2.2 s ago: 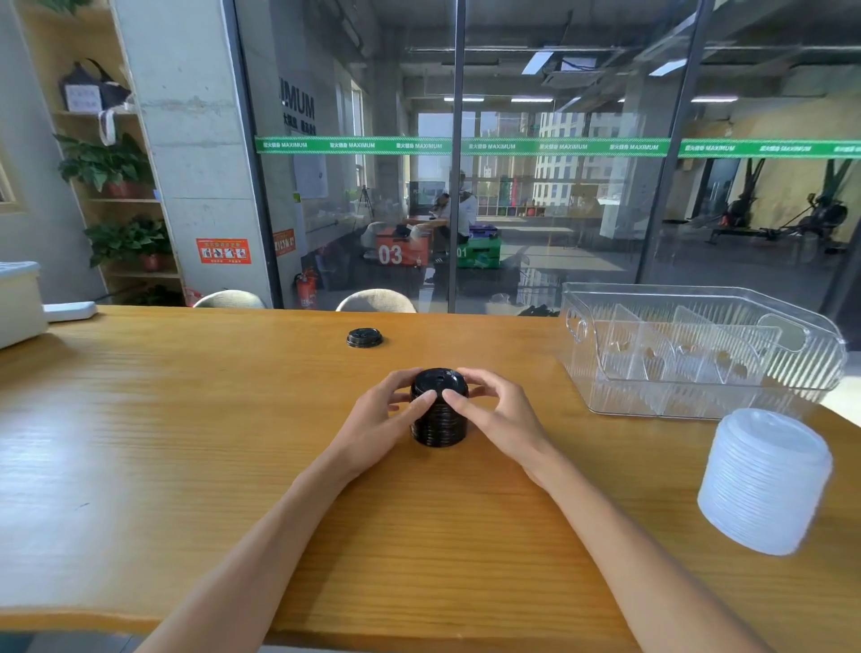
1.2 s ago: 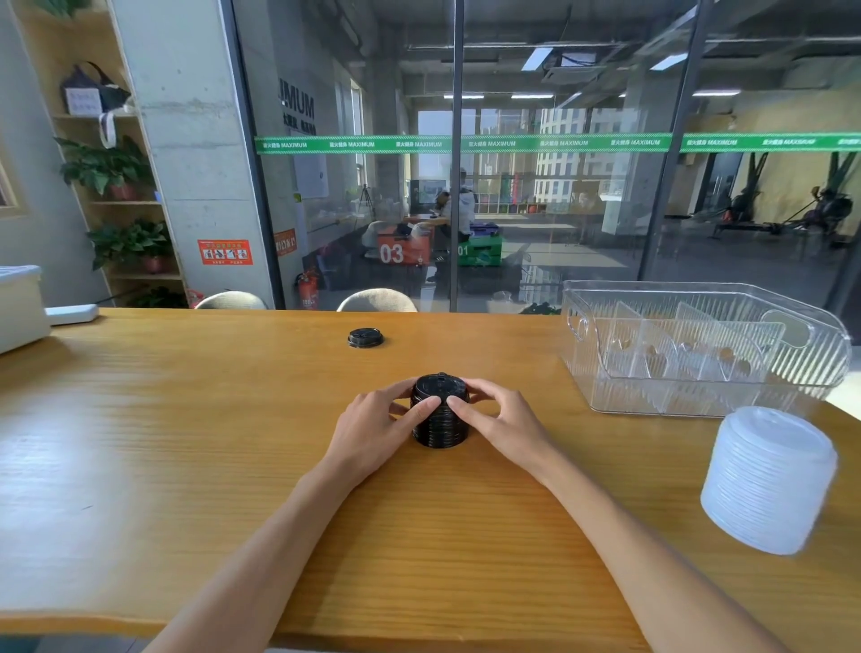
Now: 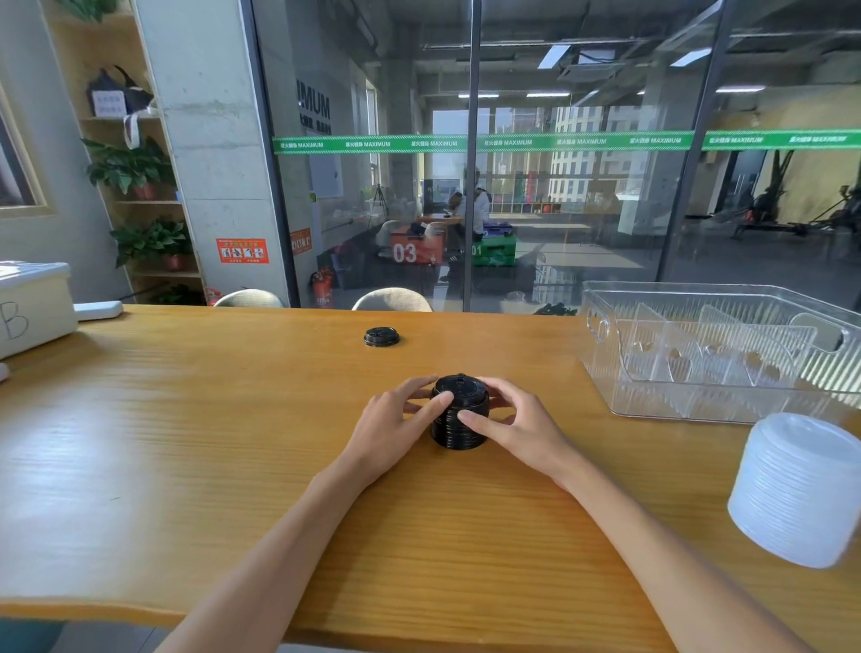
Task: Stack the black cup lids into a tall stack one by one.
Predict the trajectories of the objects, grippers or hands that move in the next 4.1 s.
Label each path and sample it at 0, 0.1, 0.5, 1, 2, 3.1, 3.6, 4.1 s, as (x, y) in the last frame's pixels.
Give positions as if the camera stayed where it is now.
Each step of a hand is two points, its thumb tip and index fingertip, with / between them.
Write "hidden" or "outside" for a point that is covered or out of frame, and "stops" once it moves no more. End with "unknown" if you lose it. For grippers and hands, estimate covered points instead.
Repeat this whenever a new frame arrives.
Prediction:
single black cup lid: (381, 337) (381, 337) (381, 337) (381, 337) (399, 344) (402, 347) (405, 344) (448, 341)
left hand: (446, 393)/(437, 372) (431, 377)/(426, 368) (409, 373)/(379, 354) (408, 352)/(372, 325) (410, 354)/(398, 339) (417, 351)/(391, 329) (415, 353)/(393, 328) (450, 354)/(426, 318)

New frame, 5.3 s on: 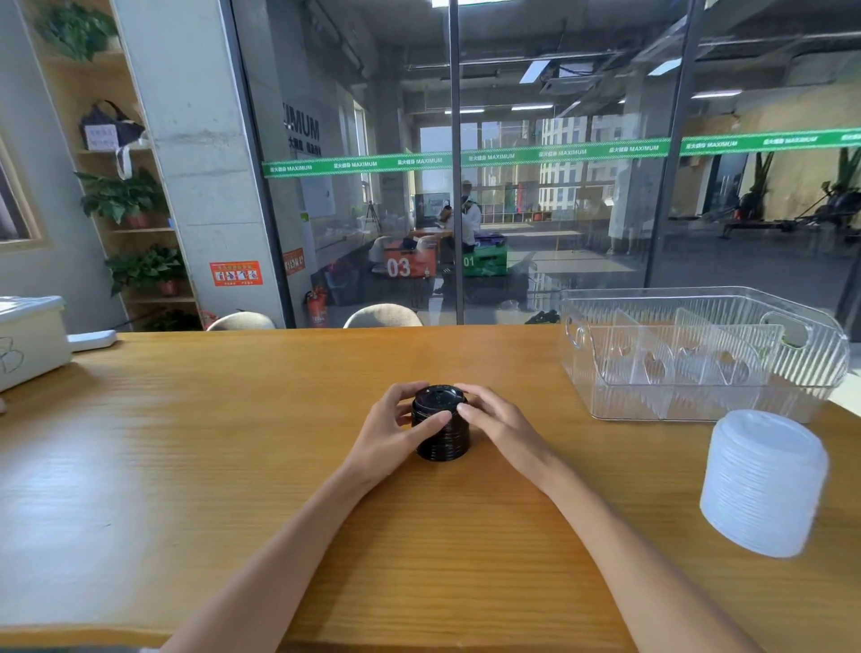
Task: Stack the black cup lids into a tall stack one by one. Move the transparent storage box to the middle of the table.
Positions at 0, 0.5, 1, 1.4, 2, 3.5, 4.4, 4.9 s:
stack of black cup lids: (440, 425) (442, 425) (441, 425) (441, 425) (440, 423) (537, 503) (552, 508) (552, 508)
left hand: (448, 413)/(428, 384) (437, 408)/(426, 384) (434, 416)/(424, 390) (443, 417)/(427, 388) (454, 427)/(432, 389) (577, 532)/(517, 454) (502, 380)/(512, 405) (558, 368)/(538, 372)
right hand: (457, 406)/(450, 388) (452, 412)/(452, 390) (451, 413)/(453, 392) (451, 412)/(452, 388) (451, 413)/(451, 392) (566, 495)/(558, 451) (764, 347)/(743, 322) (843, 385)/(842, 370)

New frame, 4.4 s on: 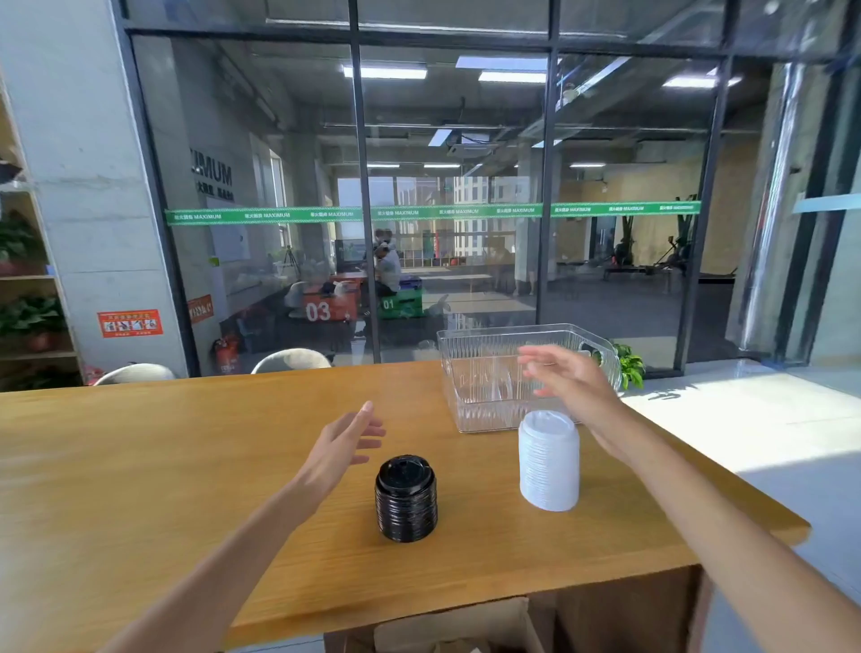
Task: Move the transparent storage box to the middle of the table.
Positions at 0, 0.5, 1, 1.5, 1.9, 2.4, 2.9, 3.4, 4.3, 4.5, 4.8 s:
transparent storage box: (525, 378) (525, 378) (525, 378) (528, 379) (525, 380) (501, 377) (448, 380) (395, 390) (361, 403) stops
left hand: (368, 403)/(382, 424) (422, 392)/(412, 397) (469, 406)/(430, 375) (472, 420)/(446, 372) (468, 422)/(453, 376) (439, 419)/(428, 377) (383, 428)/(372, 384) (327, 442)/(316, 394) (285, 463)/(278, 408) (285, 462)/(274, 401) (282, 451)/(243, 401)
right hand: (529, 365)/(519, 349) (605, 389)/(609, 379) (594, 398)/(634, 378) (578, 410)/(614, 385) (574, 406)/(612, 384) (553, 403)/(586, 387) (511, 407)/(538, 390) (470, 410)/(495, 399) (440, 430)/(463, 421) stops

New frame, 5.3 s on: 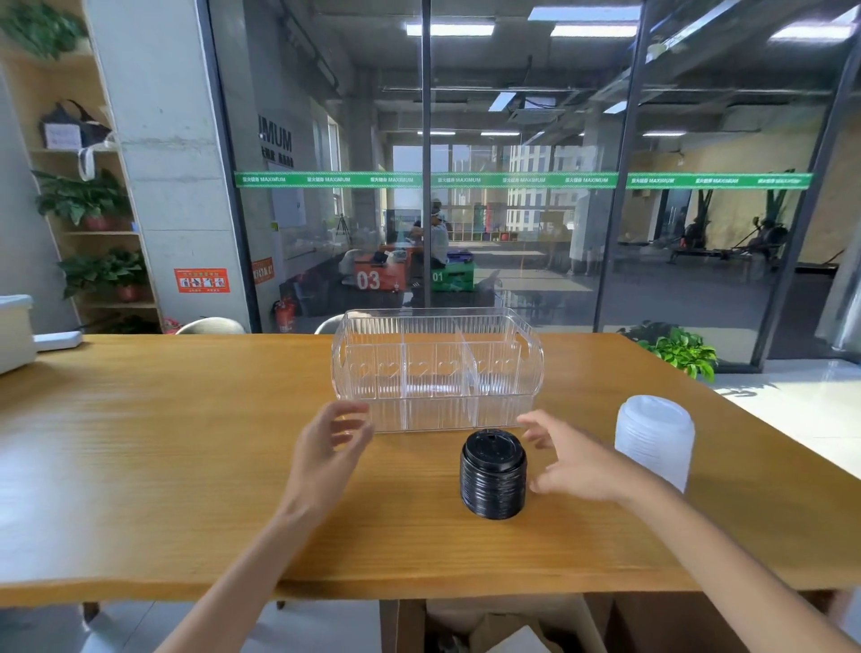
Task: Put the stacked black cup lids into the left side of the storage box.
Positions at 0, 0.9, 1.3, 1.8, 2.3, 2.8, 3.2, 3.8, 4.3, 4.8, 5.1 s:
stack of black cup lids: (492, 474) (464, 462) (409, 390) (377, 352) (371, 355) (374, 363) (373, 374) (370, 385) (369, 395) stops
left hand: (376, 425)/(368, 407) (456, 483)/(441, 434) (392, 413)/(385, 366) (362, 370)/(359, 325) (361, 365)/(351, 326) (365, 372)/(355, 336) (370, 385)/(366, 344) (361, 396)/(361, 363) (361, 401)/(362, 371) (374, 376)/(370, 351) (393, 359)/(390, 337)
right hand: (532, 491)/(515, 420) (468, 493)/(474, 431) (417, 419)/(423, 368) (384, 377)/(395, 327) (375, 377)/(387, 332) (376, 383)/(390, 340) (374, 393)/(380, 351) (371, 406)/(378, 362) (372, 412)/(378, 368) (386, 380)/(386, 345) (411, 363)/(415, 328)

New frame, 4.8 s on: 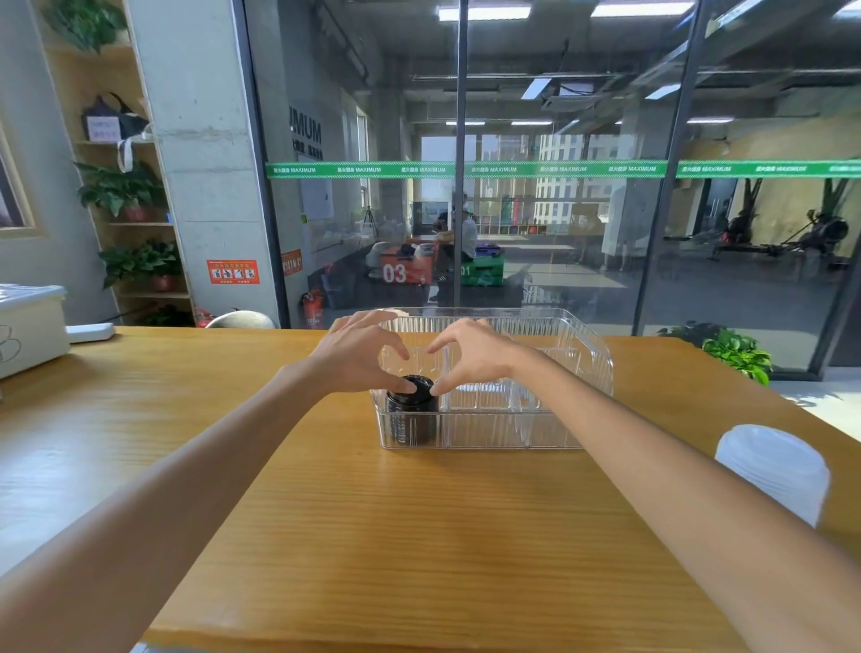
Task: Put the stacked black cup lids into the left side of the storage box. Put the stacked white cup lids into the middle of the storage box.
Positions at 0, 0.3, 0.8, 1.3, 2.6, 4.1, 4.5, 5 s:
stack of white cup lids: (772, 475) (772, 475) (772, 475) (772, 475) (714, 465) (488, 359) (480, 361) (482, 375)
left hand: (417, 385)/(412, 356) (441, 369)/(437, 343) (546, 431)/(535, 397) (707, 502)/(643, 422) (729, 493)/(665, 422) (493, 378)/(469, 328) (482, 380)/(452, 325) (480, 384)/(456, 333)
right hand: (430, 391)/(429, 350) (461, 374)/(464, 333) (578, 388)/(574, 350) (754, 418)/(755, 392) (726, 486)/(737, 423) (487, 375)/(506, 316) (482, 377)/(493, 313) (480, 390)/(494, 338)

